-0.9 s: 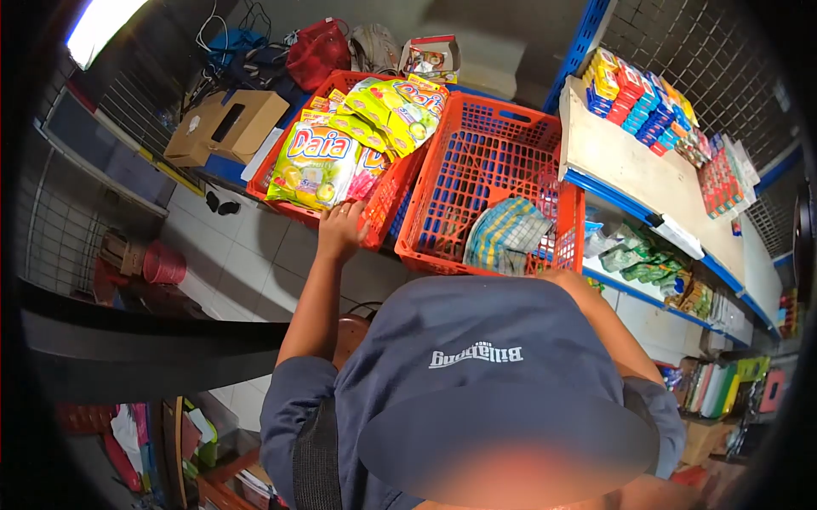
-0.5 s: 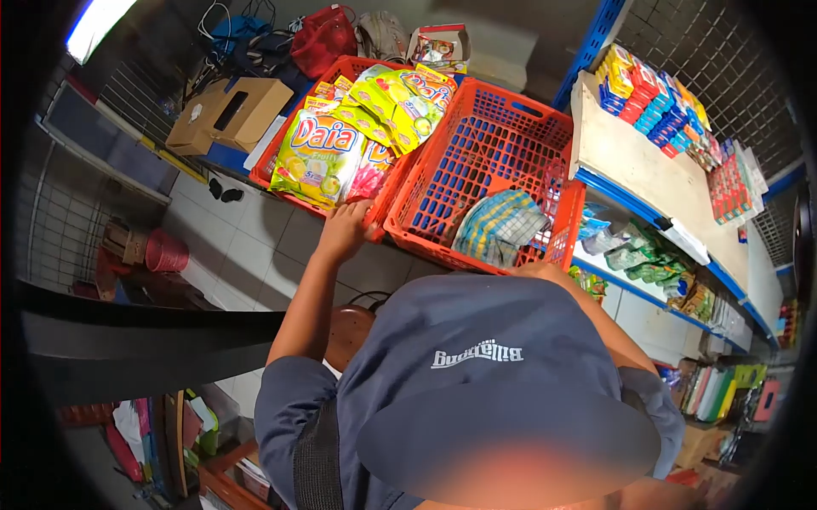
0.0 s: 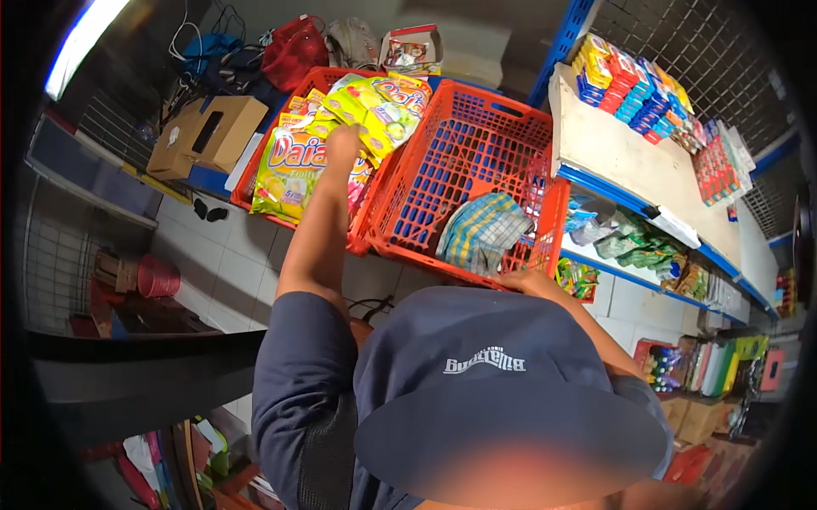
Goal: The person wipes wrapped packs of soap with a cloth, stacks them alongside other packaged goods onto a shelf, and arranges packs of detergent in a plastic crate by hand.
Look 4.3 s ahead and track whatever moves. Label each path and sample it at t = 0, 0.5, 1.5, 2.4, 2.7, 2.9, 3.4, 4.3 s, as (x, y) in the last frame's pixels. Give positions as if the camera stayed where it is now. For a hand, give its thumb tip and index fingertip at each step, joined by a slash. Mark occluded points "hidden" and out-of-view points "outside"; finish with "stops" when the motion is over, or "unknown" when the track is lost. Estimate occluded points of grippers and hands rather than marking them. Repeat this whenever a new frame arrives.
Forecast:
small yellow Daia detergent pack: (384, 105) (312, 101) stops
red plastic crate with checked cloth: (470, 186) (465, 178) (454, 184) (456, 187) (458, 172) (452, 166) (458, 169) (434, 202)
left hand: (363, 131)/(356, 135) (298, 120)/(306, 119) (357, 226)/(352, 220) (347, 226)/(346, 224) (347, 236)/(355, 219) (333, 234)/(350, 221) (293, 203)/(335, 199) (335, 234)/(350, 219)
right hand: (505, 299)/(493, 277) (499, 286)/(486, 270) (444, 281)/(430, 248) (447, 274)/(425, 252) (437, 274)/(424, 255) (431, 270)/(423, 255) (431, 273)/(433, 258) (421, 271)/(426, 257)

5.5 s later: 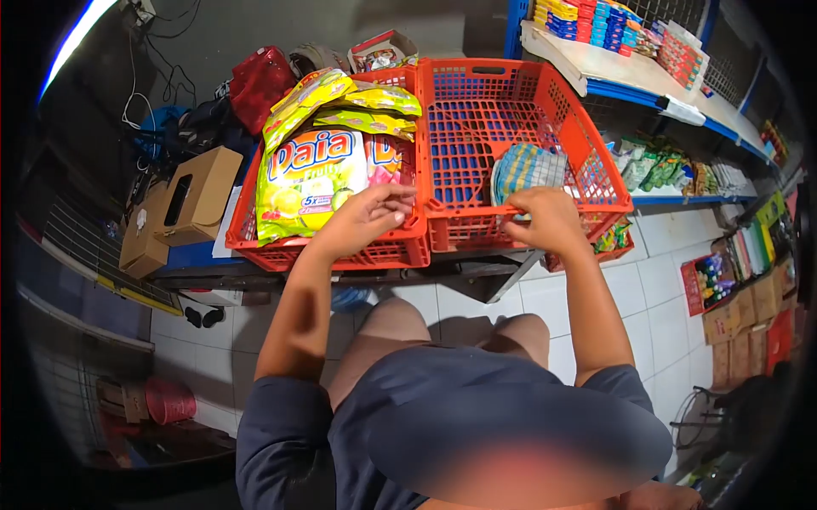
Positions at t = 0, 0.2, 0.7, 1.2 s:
red plastic crate with checked cloth: (508, 149) (511, 140) (506, 117) (500, 116)

